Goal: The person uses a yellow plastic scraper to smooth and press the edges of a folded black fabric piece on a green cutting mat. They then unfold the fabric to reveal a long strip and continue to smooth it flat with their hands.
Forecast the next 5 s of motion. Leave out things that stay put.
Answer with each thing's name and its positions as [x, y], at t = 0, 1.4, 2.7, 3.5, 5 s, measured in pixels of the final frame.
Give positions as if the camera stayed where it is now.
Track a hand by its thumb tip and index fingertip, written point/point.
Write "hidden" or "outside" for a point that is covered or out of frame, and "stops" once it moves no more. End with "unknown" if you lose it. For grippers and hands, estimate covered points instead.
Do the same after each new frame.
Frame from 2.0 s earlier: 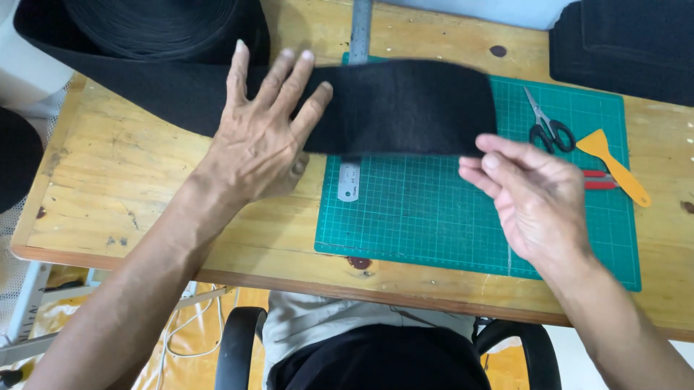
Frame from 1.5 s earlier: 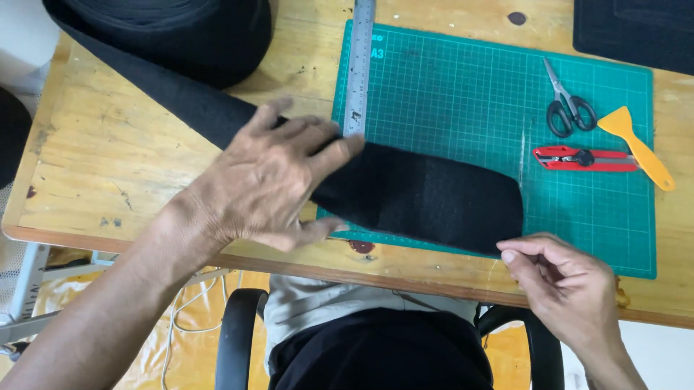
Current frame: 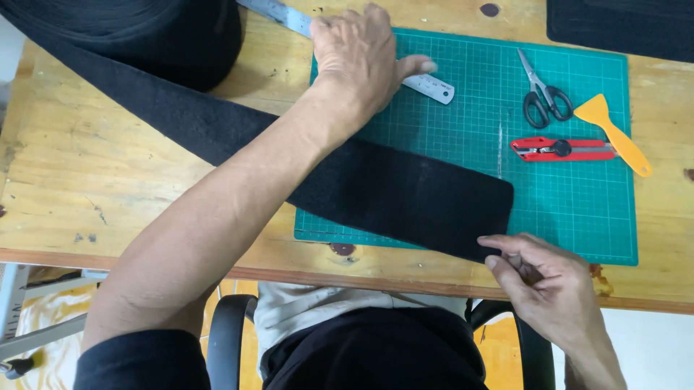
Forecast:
long black fabric strip: [325, 173] [307, 179] [283, 184] [343, 179] [342, 182]
steel ruler: [331, 35] [351, 50] stops
large black fabric roll: [136, 30] [122, 33] [172, 47] stops
left hand: [434, 65]/[365, 34] [256, 23]/outside [421, 216]/[444, 154] [459, 233]/[479, 191] [478, 235]/[485, 184]
right hand: [488, 264]/[478, 241] [544, 261]/[524, 246] [494, 242]/[498, 224] [532, 187]/[521, 168] [486, 223]/[498, 190]

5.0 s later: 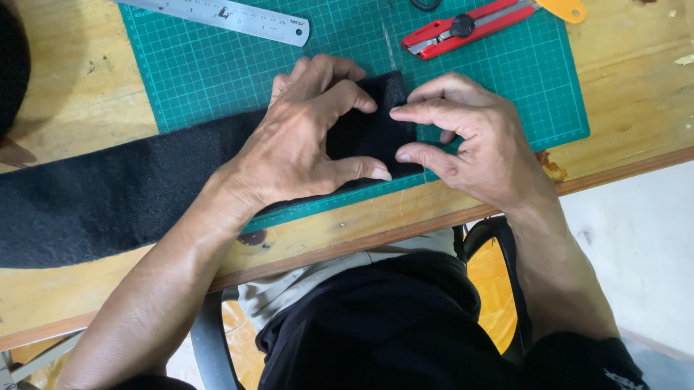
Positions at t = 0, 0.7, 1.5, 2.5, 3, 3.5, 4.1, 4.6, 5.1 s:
long black fabric strip: [195, 173] [197, 171] [210, 169] [200, 173] [199, 174] [205, 173] [204, 174] [119, 192] [86, 200]
left hand: [384, 173]/[372, 110] [386, 175]/[390, 114] [393, 172]/[402, 103] [398, 158]/[401, 106] [398, 162]/[396, 104] [396, 162]/[394, 105] [386, 159]/[396, 99] [287, 181]/[264, 113] [216, 202]/[223, 152]
right hand: [394, 154]/[391, 112] [409, 160]/[407, 117] [410, 148]/[408, 119] [401, 165]/[410, 120] [404, 162]/[408, 120] [422, 139]/[417, 116] [397, 149]/[396, 127] [396, 147]/[394, 136] [382, 169]/[395, 133]

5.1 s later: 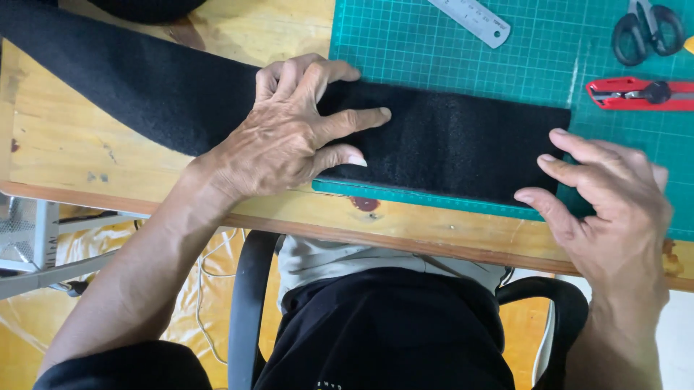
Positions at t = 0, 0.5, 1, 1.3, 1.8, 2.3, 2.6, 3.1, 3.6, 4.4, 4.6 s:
long black fabric strip: [244, 106] [273, 97] [288, 103] [306, 107] [338, 112] [338, 117] [352, 122] [397, 123] stops
left hand: [365, 159]/[390, 116] [404, 178]/[397, 166] [376, 196]/[462, 170] [439, 186]/[452, 182] [470, 196]/[501, 177] [506, 203]/[516, 182] [520, 198]/[531, 171] [525, 196]/[573, 154] stops
right hand: [513, 192]/[542, 163] [517, 194]/[541, 164] [517, 194]/[524, 160] [534, 194]/[528, 166] [542, 189]/[534, 168] [534, 187]/[535, 167] [535, 186]/[547, 163] [575, 176]/[581, 157] [564, 178]/[574, 158] stops

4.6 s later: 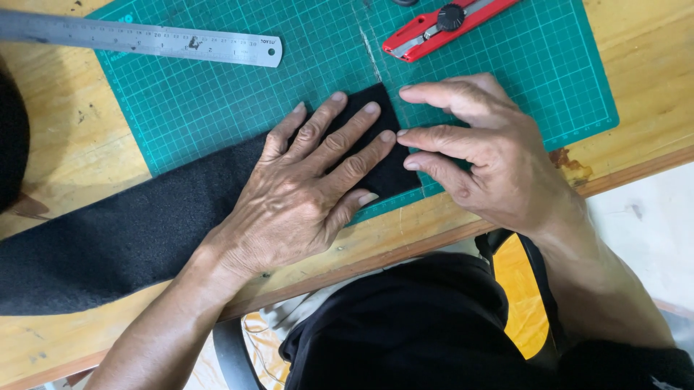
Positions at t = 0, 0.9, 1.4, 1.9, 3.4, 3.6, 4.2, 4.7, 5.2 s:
long black fabric strip: [190, 211] [189, 213] [189, 214] [173, 220] [176, 222] [174, 219] [129, 234] [104, 250] [126, 245]
left hand: [374, 194]/[389, 136] [376, 196]/[390, 133] [374, 193]/[386, 130] [372, 196]/[367, 122] [375, 196]/[367, 128] [377, 192]/[362, 123] [251, 219]/[232, 150] [248, 224]/[229, 154] [241, 223]/[228, 155]
right hand: [403, 156]/[398, 133] [402, 158]/[400, 134] [403, 157]/[400, 132] [346, 198]/[344, 103] [377, 163]/[356, 98] [379, 165]/[359, 107] [394, 148]/[374, 110] [262, 212]/[212, 147] [304, 192]/[282, 115]

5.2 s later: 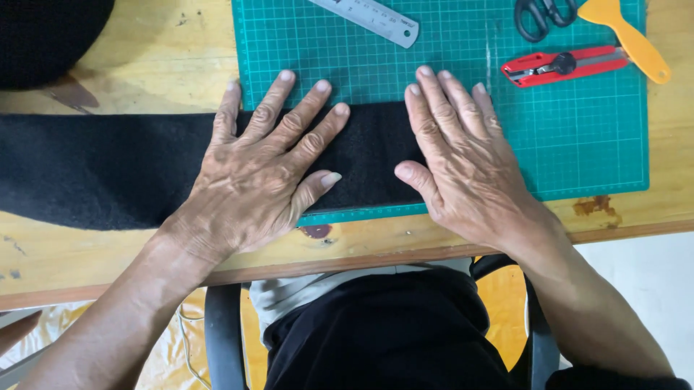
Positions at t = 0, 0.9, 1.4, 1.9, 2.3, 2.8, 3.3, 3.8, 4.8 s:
long black fabric strip: [206, 168] [272, 163] [293, 160] [311, 159] [300, 162] [301, 162] [307, 162] [298, 161] [197, 169]
left hand: [335, 180]/[343, 111] [417, 187]/[437, 121] [417, 187]/[442, 129] [424, 188]/[443, 129] [411, 190]/[440, 127] [411, 187]/[439, 128] [411, 186]/[438, 131] [415, 193]/[436, 127] [277, 182]/[279, 120]
right hand: [396, 169]/[407, 91] [434, 170]/[461, 97] [383, 236]/[440, 159] [385, 248]/[442, 149] [376, 212]/[447, 99] [368, 200]/[449, 91] [355, 197]/[442, 87] [370, 193]/[454, 89] [390, 171]/[427, 97]

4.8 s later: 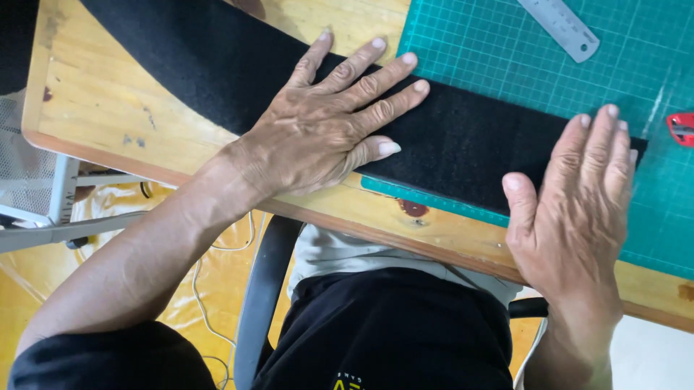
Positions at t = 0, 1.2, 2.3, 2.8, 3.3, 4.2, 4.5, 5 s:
long black fabric strip: [325, 108] [336, 111] [406, 125] [413, 127] [392, 125] [386, 118] [363, 113] [344, 114]
left hand: [395, 147]/[425, 88] [395, 161]/[425, 89] [401, 163]/[435, 101] [398, 163]/[433, 102] [469, 159]/[508, 142] [485, 197]/[478, 162] [424, 171]/[415, 142] [382, 163]/[387, 126]
right hand: [513, 177]/[582, 117] [542, 204]/[550, 142] [588, 209]/[581, 176] [601, 232]/[580, 180] [598, 234]/[573, 180] [594, 237]/[566, 181] [592, 227]/[573, 175] [589, 228]/[569, 173]

